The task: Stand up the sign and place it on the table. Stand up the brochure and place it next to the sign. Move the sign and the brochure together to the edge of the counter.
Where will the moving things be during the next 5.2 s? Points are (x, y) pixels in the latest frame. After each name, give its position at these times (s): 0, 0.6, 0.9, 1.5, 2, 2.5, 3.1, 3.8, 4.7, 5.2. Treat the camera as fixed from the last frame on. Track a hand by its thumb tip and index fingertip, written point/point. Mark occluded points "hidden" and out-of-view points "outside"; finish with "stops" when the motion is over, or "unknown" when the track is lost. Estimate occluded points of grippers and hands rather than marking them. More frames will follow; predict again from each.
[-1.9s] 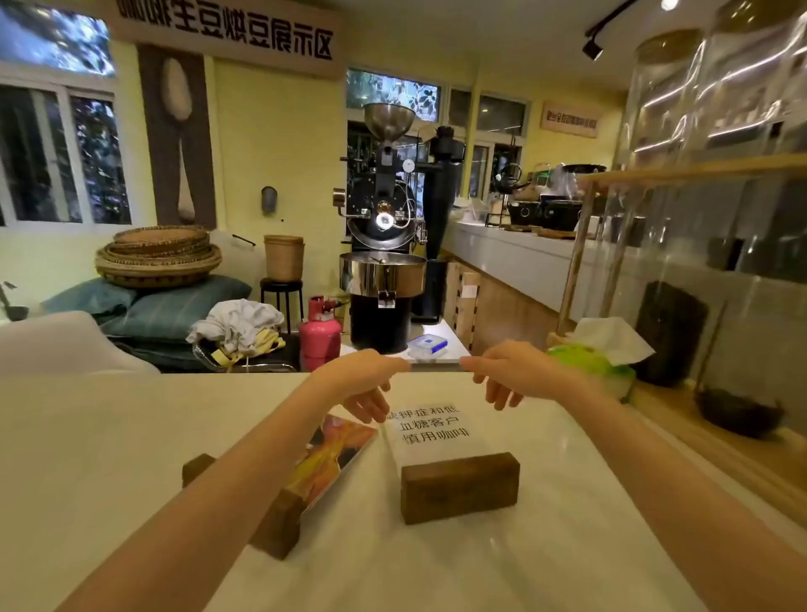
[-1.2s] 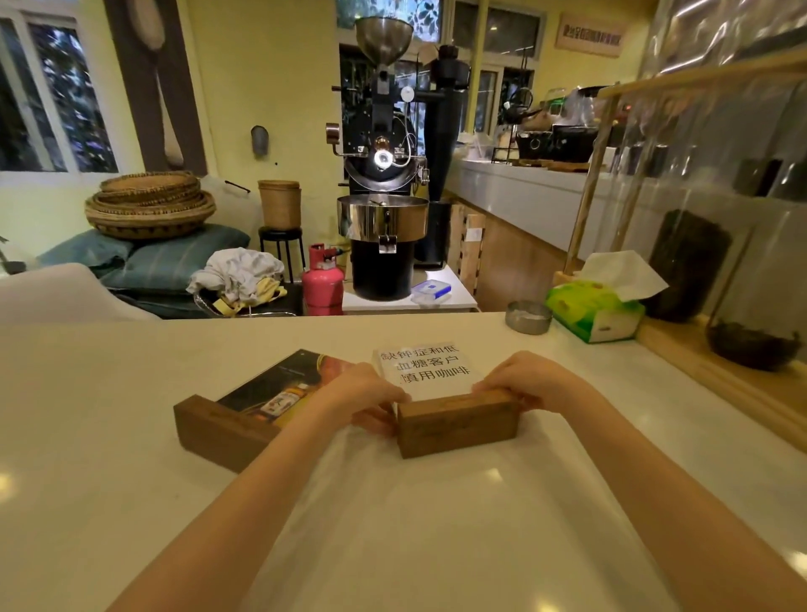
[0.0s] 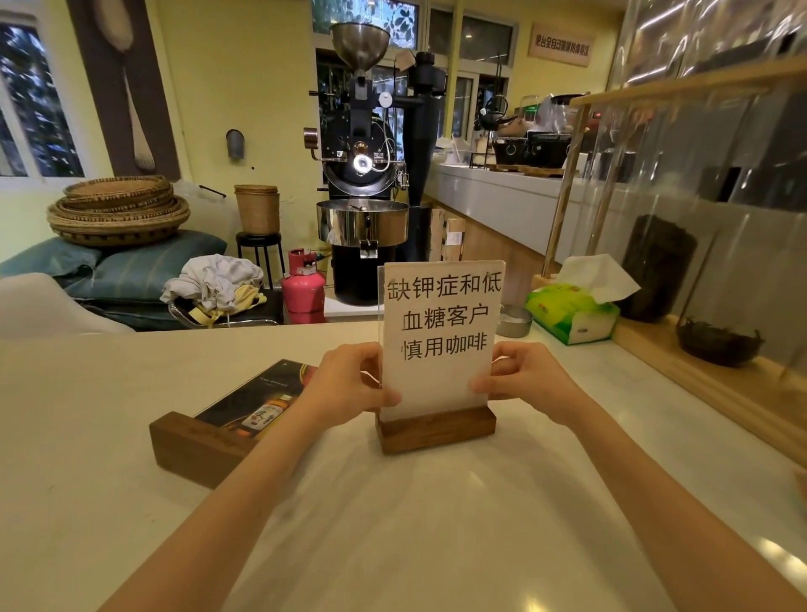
white text sign with wooden base: (439, 356) (445, 363) (449, 357) (449, 357) (449, 357) (449, 357) (449, 357) (449, 357) (464, 356) (567, 353)
dark and orange drink brochure with wooden base: (243, 416) (243, 416) (243, 416) (225, 422) (220, 417) (204, 376) (205, 377) (245, 388) (305, 368) (448, 329)
left hand: (399, 400)/(398, 366) (400, 407)/(406, 374) (335, 373)/(339, 368) (230, 396)/(224, 393) (227, 402)/(232, 402) (230, 387)/(224, 366) (251, 395)/(225, 378) (259, 405)/(245, 360) (316, 406)/(269, 335) (436, 371)/(403, 304)
right hand: (472, 389)/(471, 365) (470, 388)/(478, 372) (411, 408)/(420, 425) (307, 424)/(308, 433) (279, 440)/(289, 430) (288, 411)/(305, 377) (309, 421)/(317, 394) (384, 431)/(373, 421) (497, 393)/(484, 355) (602, 392)/(589, 357)

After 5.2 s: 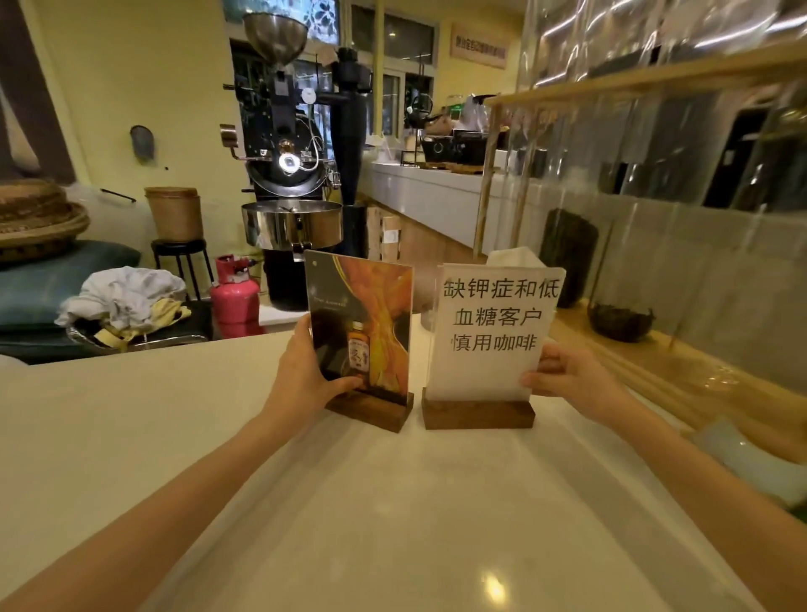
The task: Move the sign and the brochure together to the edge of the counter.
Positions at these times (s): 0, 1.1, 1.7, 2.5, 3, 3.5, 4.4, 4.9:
white text sign with wooden base: (490, 346) (641, 339) (660, 343) (657, 350) (657, 350) (657, 350) (666, 343) (668, 341)
dark and orange drink brochure with wooden base: (363, 337) (538, 304) (569, 300) (570, 299) (573, 294) (579, 294) stops
left hand: (365, 378)/(326, 312) (526, 345)/(506, 281) (558, 336)/(541, 292) (560, 354)/(552, 352) (556, 348)/(559, 348) (566, 353)/(566, 349) (587, 376)/(590, 355) (596, 367)/(595, 356)
right hand: (523, 380)/(510, 348) (671, 383)/(669, 359) (689, 383)/(694, 359) (660, 223)/(660, 203) (592, 252)/(606, 261) (597, 247)/(601, 256) (657, 271)/(658, 271) (663, 270)/(661, 266)

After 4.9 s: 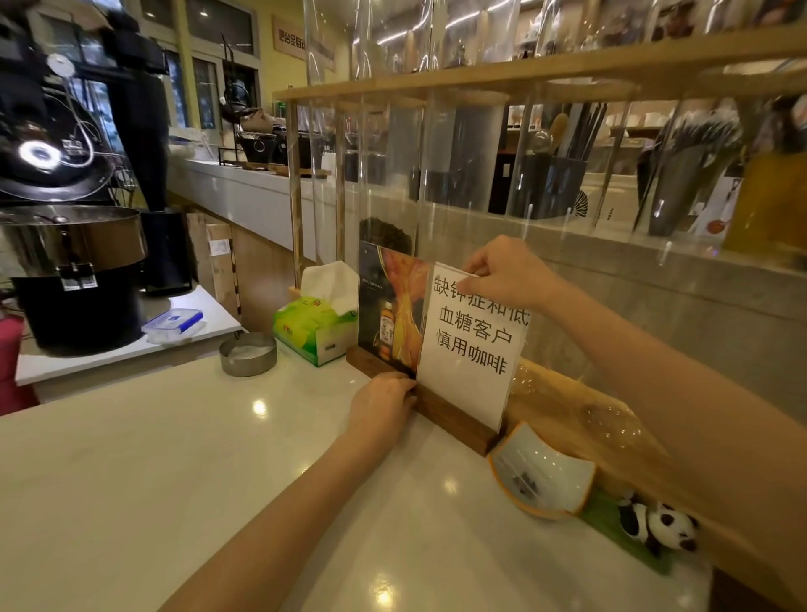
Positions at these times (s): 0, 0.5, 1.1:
left hand: (415, 390)/(417, 376) (418, 396)/(417, 383) (366, 345)/(367, 341)
right hand: (457, 285)/(457, 280) (455, 287)/(457, 283) (425, 252)/(426, 229)

